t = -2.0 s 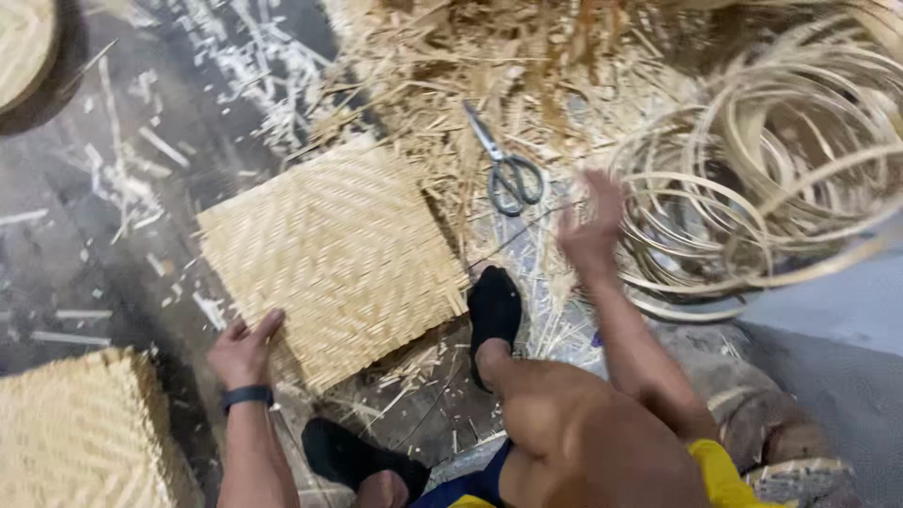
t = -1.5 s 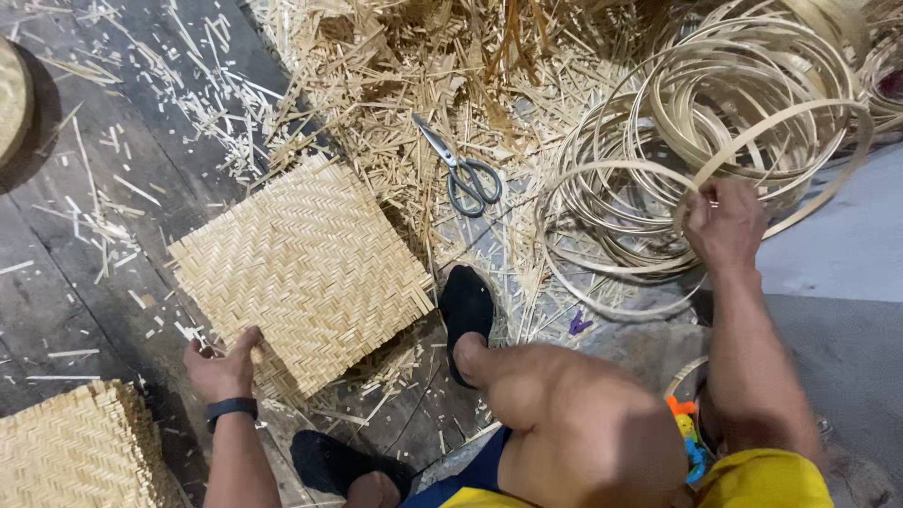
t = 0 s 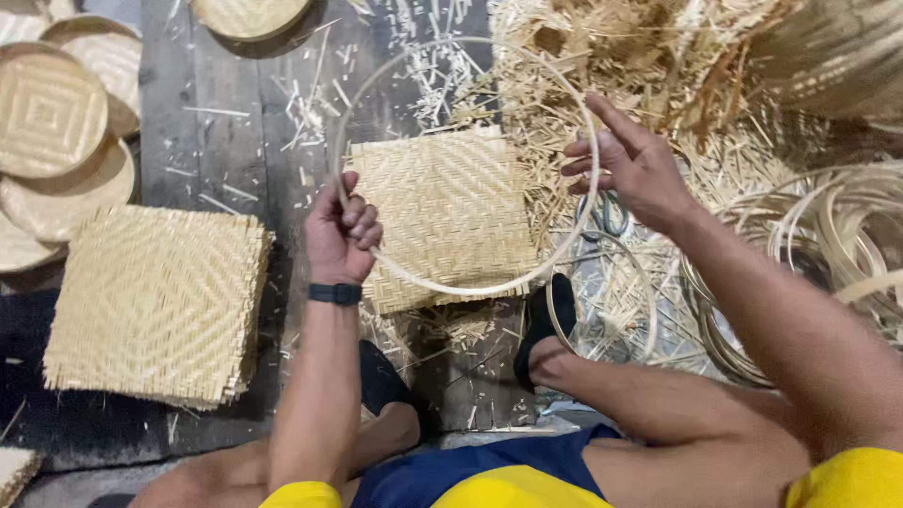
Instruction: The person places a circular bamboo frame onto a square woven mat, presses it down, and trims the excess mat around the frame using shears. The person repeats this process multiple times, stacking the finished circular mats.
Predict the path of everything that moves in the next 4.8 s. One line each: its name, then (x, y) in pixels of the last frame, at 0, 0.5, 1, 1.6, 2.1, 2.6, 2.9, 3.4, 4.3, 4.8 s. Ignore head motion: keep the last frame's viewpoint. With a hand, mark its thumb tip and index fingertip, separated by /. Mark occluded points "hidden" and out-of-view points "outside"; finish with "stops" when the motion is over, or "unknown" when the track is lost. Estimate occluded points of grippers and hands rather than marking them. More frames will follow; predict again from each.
thin bamboo hoop: (464, 165) (467, 239) (454, 244) (406, 199) (449, 225) (440, 218) (439, 220) (439, 215) (437, 232) (443, 206)
thin bamboo hoop: (602, 298) (602, 298) (602, 298) (605, 292) (651, 127) stops
left hand: (328, 178)/(351, 179) (368, 181)/(378, 205) (350, 185)/(350, 205) (291, 204)/(311, 217) (352, 206)/(368, 223) (368, 236)/(361, 218) (366, 235)/(357, 232) (368, 232)/(359, 233) (370, 242)/(359, 237) (418, 153)/(417, 154)
right hand: (603, 139)/(594, 102) (560, 132)/(540, 124) (533, 157)/(516, 152) (563, 265)/(570, 267) (545, 200)/(545, 187) (511, 205)/(515, 194) (511, 206)/(516, 202) (511, 207)/(514, 199) (497, 218)/(506, 198) (437, 279)/(415, 229)

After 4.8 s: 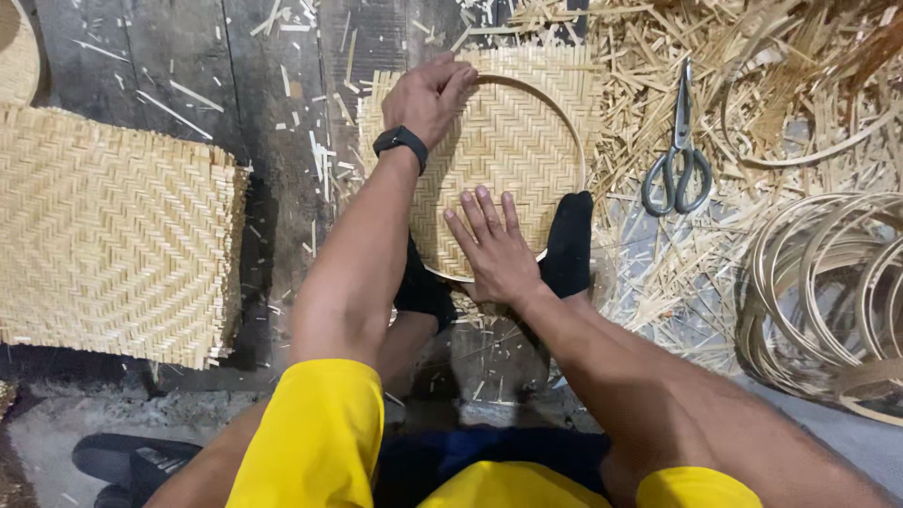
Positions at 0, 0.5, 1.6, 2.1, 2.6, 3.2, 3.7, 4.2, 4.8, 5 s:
square woven bamboo mat: (484, 167) (480, 171) (484, 196) (479, 207) (478, 214) (482, 224) (459, 225) (458, 235) (454, 255) (454, 255)
thin bamboo hoop: (491, 178) (489, 186) (515, 164) (509, 199) (498, 220) (492, 227) (464, 223) (465, 235) (454, 249) (454, 249)
left hand: (468, 78)/(466, 73) (465, 79)/(457, 72) (473, 85)/(455, 105) (471, 91)/(441, 117) (466, 95)/(444, 114) (467, 109)/(453, 126) (364, 181)/(371, 206) (364, 186)/(371, 207) (348, 195)/(344, 200) (343, 193)/(342, 193)
right hand: (463, 272)/(447, 209) (459, 281)/(446, 212) (511, 101)/(511, 82) (551, 133)/(556, 130) (557, 139)/(550, 159) (525, 105)/(535, 117) (374, 154)/(429, 136) (369, 159)/(399, 159) (436, 135)/(441, 108) (626, 148)/(644, 137)

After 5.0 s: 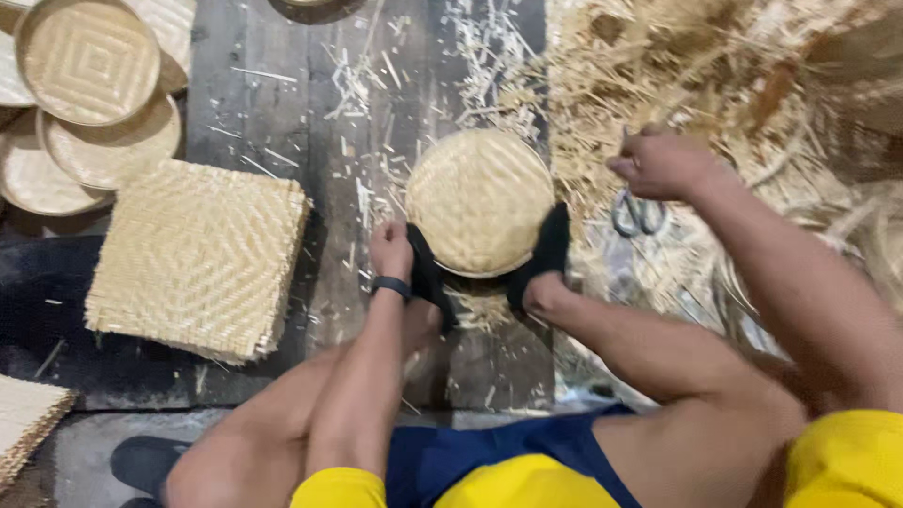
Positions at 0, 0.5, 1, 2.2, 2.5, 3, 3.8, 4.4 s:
square woven bamboo mat: (480, 202) (507, 248) (577, 228) (576, 244) (573, 239) (564, 223) stops
thin bamboo hoop: (480, 205) (505, 250) (569, 232) (572, 245) (569, 241) (558, 226) stops
round wooden mold: hidden hidden (515, 229) (529, 263) (526, 260) (514, 249) stops
metal shears with gray handles: (636, 195) (636, 195) (636, 195) (636, 195) (670, 213) (622, 265) (604, 238) (609, 232)
left hand: (399, 225)/(399, 227) (404, 222)/(408, 229) (387, 218)/(408, 209) (500, 267)/(477, 230) (569, 244)/(506, 219) (558, 275)/(545, 219) (549, 285)/(548, 222) (529, 296)/(552, 243)
right hand: (613, 166)/(629, 162) (580, 231)/(585, 243) (628, 207)/(601, 215) (589, 236)/(593, 211) (659, 253)/(689, 238) (622, 275)/(643, 263) (612, 249)/(626, 244) (615, 242)/(632, 234)

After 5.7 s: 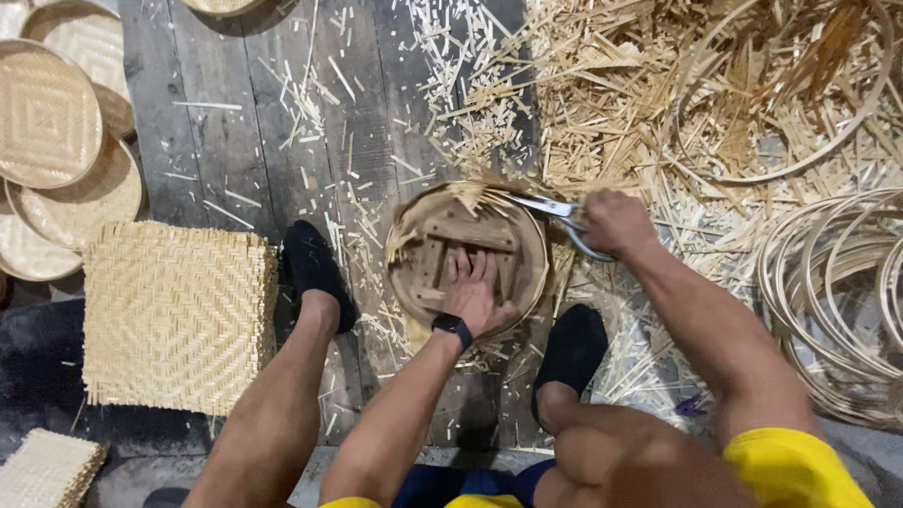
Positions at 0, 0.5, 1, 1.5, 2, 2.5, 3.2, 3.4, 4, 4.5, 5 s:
metal shears with gray handles: (569, 213) (574, 215) (572, 214) (572, 211) (564, 211) (565, 212) (528, 201) (551, 208) (575, 214) (572, 213) (567, 220)
left hand: (514, 309)/(488, 252) (494, 328)/(493, 266) (473, 330)/(495, 281) (492, 303)/(472, 243) (504, 298)/(484, 234) (495, 311)/(494, 246) (474, 320)/(500, 263) (474, 319)/(496, 266) (510, 307)/(483, 248) (501, 317)/(496, 254) (475, 320)/(490, 271)
right hand: (580, 229)/(598, 214) (583, 230)/(597, 219) (584, 231)/(602, 211) (578, 227)/(592, 204) (577, 228)/(590, 208) (582, 227)/(594, 217) (542, 219)/(567, 191) (582, 214)/(592, 213) (573, 226)/(599, 208) (585, 223)/(607, 208) (591, 213)/(602, 212)

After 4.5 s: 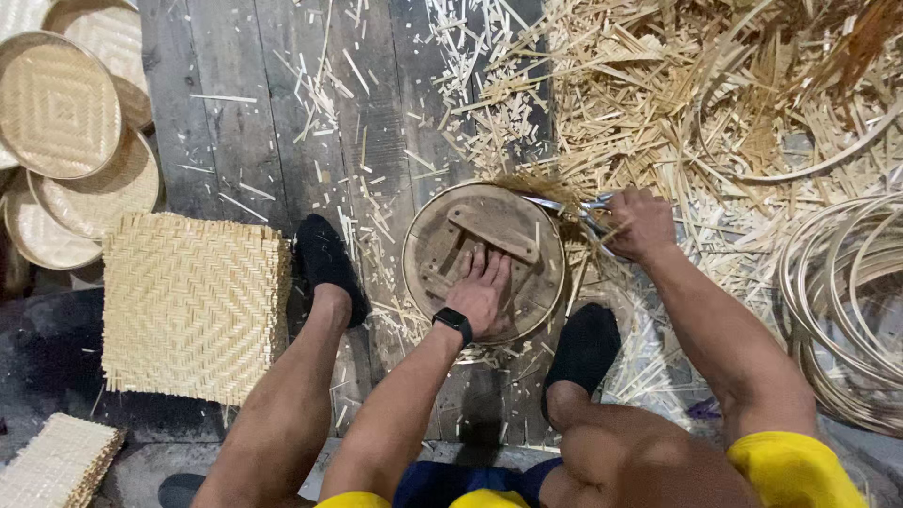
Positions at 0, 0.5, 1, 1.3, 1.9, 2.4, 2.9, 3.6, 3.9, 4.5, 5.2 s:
square woven bamboo mat: (484, 261) (478, 262) (478, 265) (478, 265) (478, 265) (492, 274) (488, 269) (485, 272) (481, 266) (489, 262) (492, 226)
thin bamboo hoop: (484, 261) (478, 262) (478, 265) (478, 265) (478, 265) (492, 274) (488, 269) (485, 272) (481, 266) (489, 262) (492, 226)
metal shears with gray handles: (581, 210) (577, 217) (637, 189) (747, 271) (662, 157) (647, 180) stops
left hand: (508, 315)/(504, 251) (482, 317)/(497, 269) (479, 324)/(501, 270) (479, 325)/(498, 273) (483, 260)/(488, 259) (524, 203)/(520, 196) (524, 200)/(512, 196) (506, 201)/(501, 194) (430, 219)/(420, 217) (419, 282)/(423, 290) (485, 303)/(484, 308)
right hand: (595, 220)/(618, 205) (602, 211)/(613, 210) (622, 173)/(640, 185) (705, 279)/(720, 289) (662, 175)/(681, 173) (557, 255)/(565, 257) (556, 249)/(567, 251) (550, 249)/(560, 247) (551, 272)/(564, 272) (559, 281)/(570, 278) (572, 257)/(579, 258)

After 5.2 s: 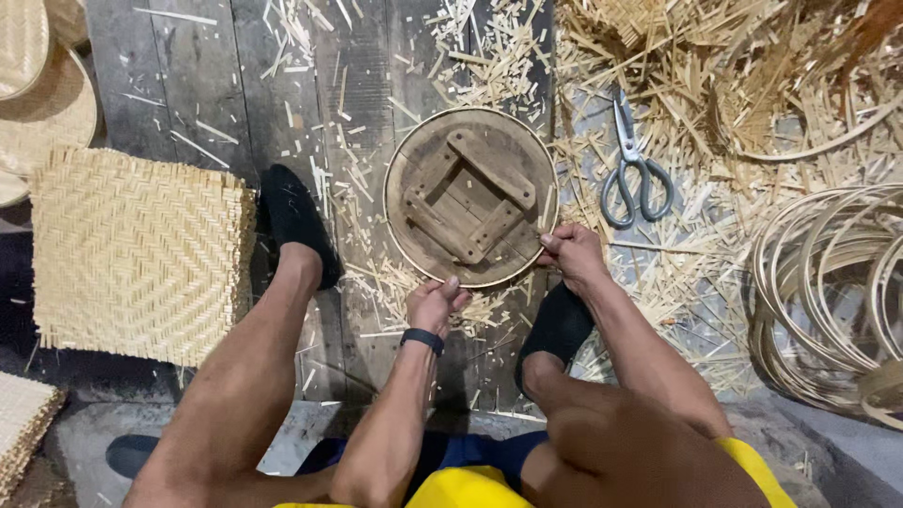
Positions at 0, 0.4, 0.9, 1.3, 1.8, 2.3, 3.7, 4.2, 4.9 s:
square woven bamboo mat: (470, 196) (459, 201) (514, 165) (414, 145) (377, 106) outside hidden hidden hidden
thin bamboo hoop: (470, 196) (459, 201) (514, 165) (414, 145) (377, 106) outside hidden hidden hidden
round wooden mold: (470, 196) (460, 203) (534, 210) (544, 262) (556, 279) (493, 204) (476, 188) hidden hidden
square woven bamboo mat: (141, 254) (141, 254) (141, 254) (141, 254) (141, 254) (141, 254) (30, 289) (479, 205) (476, 204)
left hand: (454, 277)/(453, 283) (438, 267)/(433, 271) (445, 219)/(443, 182) (351, 183)/(341, 173) (377, 185)/(400, 188) (245, 250)/(147, 211) (82, 247)/(59, 226) (468, 313)/(492, 291) (398, 225)/(388, 225)
right hand: (546, 236)/(553, 237) (527, 213)/(547, 193) (511, 192)/(497, 181) (605, 245)/(565, 228) (617, 258)/(584, 246) (572, 209)/(535, 192) (528, 268)/(518, 273) (580, 212)/(565, 205) (535, 224)/(575, 184)

